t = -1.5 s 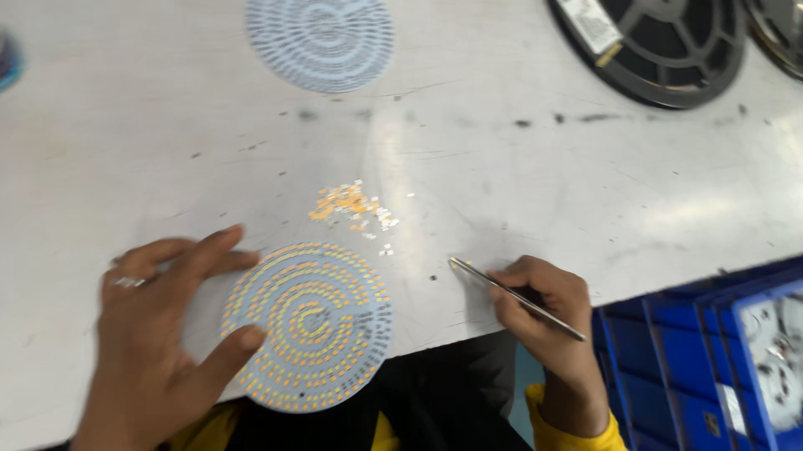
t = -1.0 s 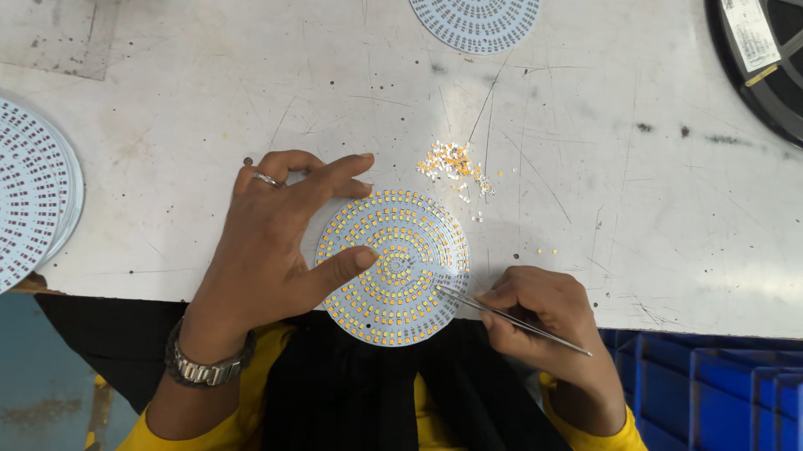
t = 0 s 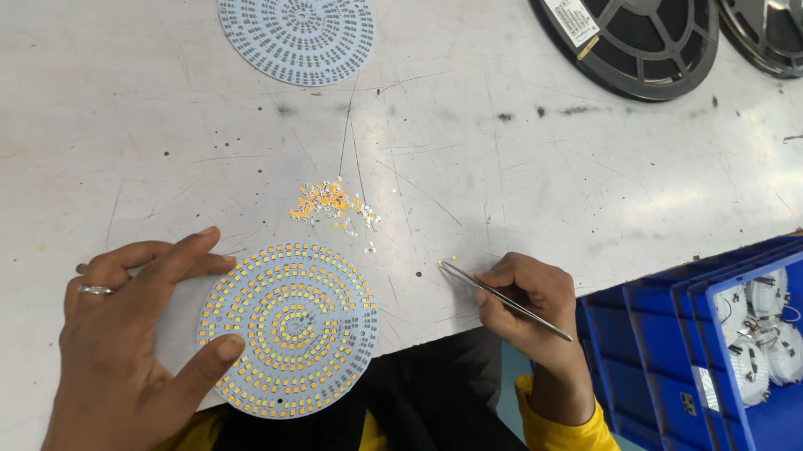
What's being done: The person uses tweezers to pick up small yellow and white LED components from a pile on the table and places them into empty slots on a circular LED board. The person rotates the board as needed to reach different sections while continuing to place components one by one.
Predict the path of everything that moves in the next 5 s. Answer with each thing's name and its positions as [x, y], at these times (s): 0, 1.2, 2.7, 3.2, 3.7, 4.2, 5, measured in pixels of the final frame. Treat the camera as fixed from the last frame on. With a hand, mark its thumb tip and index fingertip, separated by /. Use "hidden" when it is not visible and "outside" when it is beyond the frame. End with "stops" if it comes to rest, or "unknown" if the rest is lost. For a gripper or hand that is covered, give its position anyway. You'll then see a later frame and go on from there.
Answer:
metal tweezers: [506, 301] [444, 336] [516, 297] [445, 324] [484, 297] [472, 323] [458, 242]
circular board with yellow LEDs: [289, 330] [300, 326] [290, 334] [301, 325] [302, 324] [273, 319] [250, 324]
small yellow LED chip: [439, 263] [358, 327] hidden hidden hidden hidden hidden
small yellow LED chip: [454, 257] [454, 257] [449, 264] [353, 327] hidden hidden hidden
left hand: [249, 334]/[206, 237] [283, 325]/[240, 222] [252, 335]/[213, 236] [284, 319]/[242, 220] [287, 316]/[246, 217] [207, 263]/[147, 209] [199, 300]/[138, 233]
right hand: [479, 293]/[486, 288] [418, 346]/[420, 330] [489, 292]/[494, 285] [417, 336]/[416, 319] [452, 299]/[450, 285] [469, 322]/[456, 320] [435, 240]/[432, 225]

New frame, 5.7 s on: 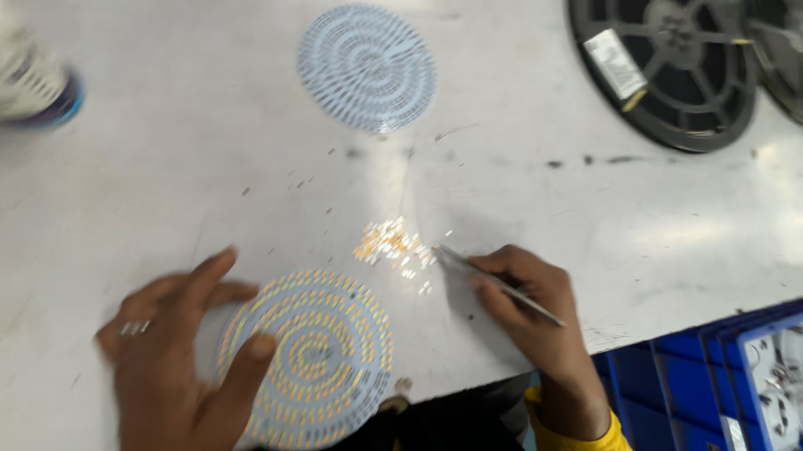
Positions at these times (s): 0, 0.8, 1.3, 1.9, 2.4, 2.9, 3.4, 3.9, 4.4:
metal tweezers: [501, 286] [446, 429] [440, 432] [462, 419] [484, 323] [480, 318] [472, 341] [470, 337] [460, 423]
circular board with yellow LEDs: [305, 360] [319, 351] [319, 350] [317, 352] [310, 363] [310, 373] [312, 374] [312, 373] [316, 365]
left hand: [277, 332]/[224, 256] [304, 308]/[250, 233] [304, 306]/[251, 235] [297, 297]/[245, 232] [274, 308]/[230, 247] [268, 321]/[226, 261] [277, 323]/[228, 260] [273, 313]/[232, 254] [284, 296]/[243, 243]
right hand: [479, 283]/[475, 270] [421, 412]/[429, 404] [411, 411]/[422, 401] [428, 400]/[438, 386] [461, 312]/[465, 303] [454, 321]/[454, 307] [442, 338]/[448, 320] [443, 336]/[446, 318] [428, 410]/[439, 400]

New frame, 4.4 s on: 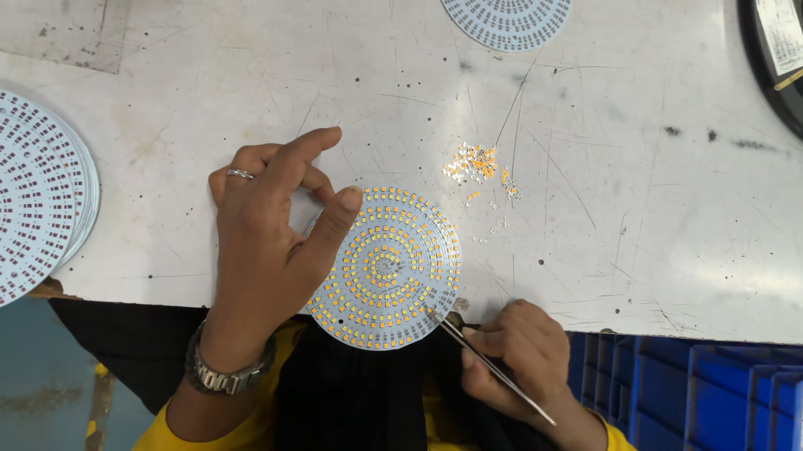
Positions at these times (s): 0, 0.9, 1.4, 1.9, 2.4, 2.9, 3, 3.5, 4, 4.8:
metal tweezers: [492, 366] [523, 267] [517, 265] [509, 357] [514, 348] [517, 266] [514, 267] [527, 321] [512, 337] [566, 273]
left hand: [365, 196]/[337, 137] [343, 214]/[318, 154] [341, 220]/[316, 166] [361, 208]/[330, 146] [358, 205]/[331, 146] [348, 214]/[323, 154] [347, 216]/[323, 156] [353, 207]/[329, 151] [365, 202]/[338, 143] [268, 238]/[256, 168]
right hand: [463, 347]/[477, 340] [500, 252]/[506, 244] [492, 252]/[499, 239] [476, 344]/[487, 330] [479, 342]/[489, 326] [492, 252]/[496, 245] [488, 253]/[495, 244] [490, 314]/[501, 304] [479, 333]/[488, 316] [577, 262]/[562, 281]

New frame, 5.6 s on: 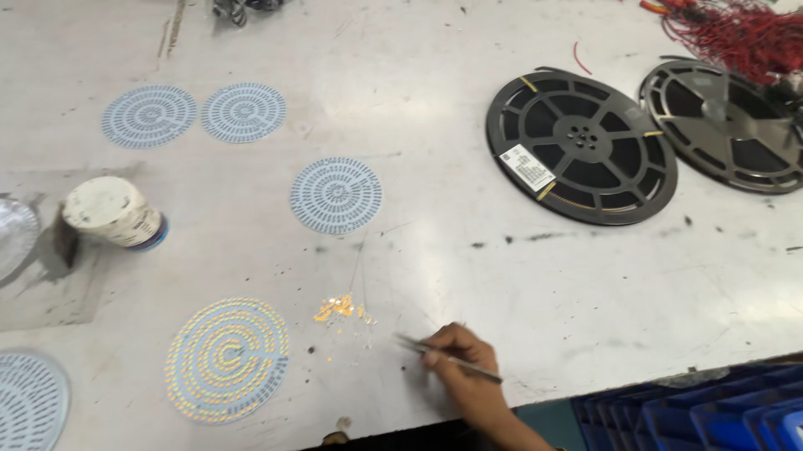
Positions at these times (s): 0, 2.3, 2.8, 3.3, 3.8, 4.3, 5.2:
metal tweezers: [449, 358] [460, 342] [452, 340] [452, 352] [400, 408] [358, 276] [471, 354]
circular board with yellow LEDs: [227, 360] [227, 360] [227, 360] [227, 360] [227, 360] [235, 365] [254, 389]
pile of yellow and white LED chips: [340, 309] [340, 309] [340, 309] [340, 309] [340, 309] [354, 312] [369, 349]
right hand: [431, 352]/[432, 353] [454, 348]/[459, 345] [452, 343]/[451, 351] [452, 360]/[457, 356] [379, 426]/[382, 421] [351, 279]/[351, 282] [451, 358]/[448, 355]

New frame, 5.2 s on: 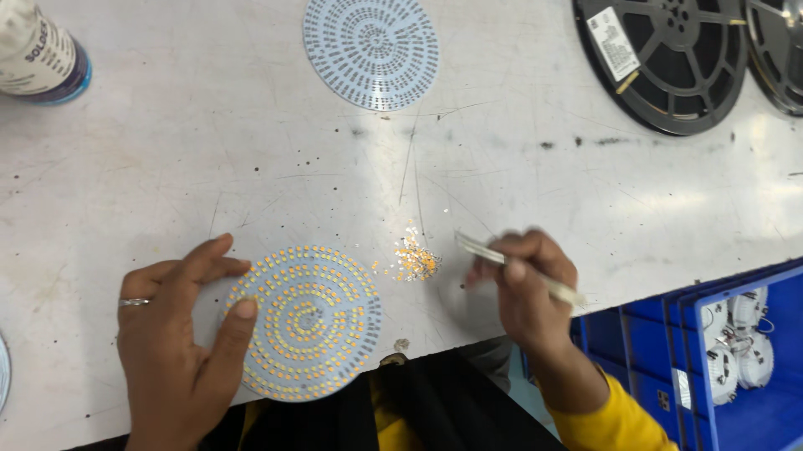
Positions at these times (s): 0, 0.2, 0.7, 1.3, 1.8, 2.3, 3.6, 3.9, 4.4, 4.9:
metal tweezers: [517, 267] [490, 336] [482, 291] [476, 334] [467, 336] [470, 333] [471, 330] [473, 329] [458, 381] [443, 394]
circular board with yellow LEDs: [302, 323] [305, 327] [309, 328] [309, 327] [312, 326] [311, 327] [312, 327] [312, 327] [308, 331] [314, 338]
left hand: [255, 295]/[225, 237] [266, 303]/[232, 244] [268, 297]/[241, 239] [262, 293]/[238, 244] [262, 290]/[238, 242] [262, 288]/[240, 241] [262, 289]/[242, 245] [267, 290]/[246, 240] [276, 269]/[255, 226] [264, 255]/[247, 226]
right hand: [497, 271]/[486, 265] [463, 327]/[469, 315] [459, 283]/[465, 272] [447, 322]/[459, 312] [441, 330]/[449, 315] [444, 326]/[454, 315] [444, 327]/[452, 311] [447, 326]/[453, 311] [430, 369]/[439, 360] [416, 379]/[427, 375]

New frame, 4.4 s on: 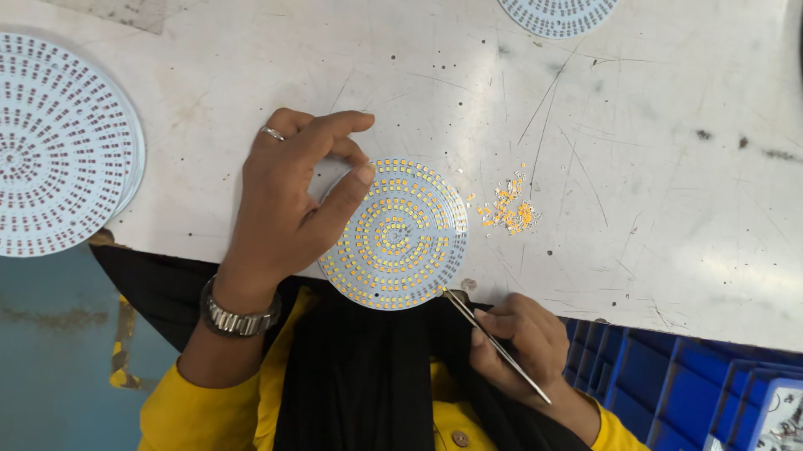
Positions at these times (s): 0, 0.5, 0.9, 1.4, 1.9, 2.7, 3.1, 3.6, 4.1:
metal tweezers: [497, 347] [478, 353] [478, 349] [466, 347] [462, 344] [558, 279] [561, 297] [532, 303] [518, 262]
circular board with yellow LEDs: [391, 234] [393, 239] [392, 238] [392, 238] [393, 238] [388, 232] [384, 198] [377, 214] [378, 215]
left hand: [371, 171]/[365, 121] [364, 153]/[357, 121] [365, 153]/[357, 120] [368, 154]/[361, 121] [368, 152]/[361, 119] [314, 192]/[302, 151] [324, 130]/[315, 91] [334, 157]/[324, 109] [355, 174]/[340, 113]
right hand: [473, 326]/[485, 321] [456, 329]/[469, 329] [458, 330]/[469, 327] [446, 321]/[458, 318] [444, 320]/[455, 318] [562, 269]/[545, 280] [535, 282]/[535, 275] [503, 280]/[511, 277] [496, 248]/[506, 236]

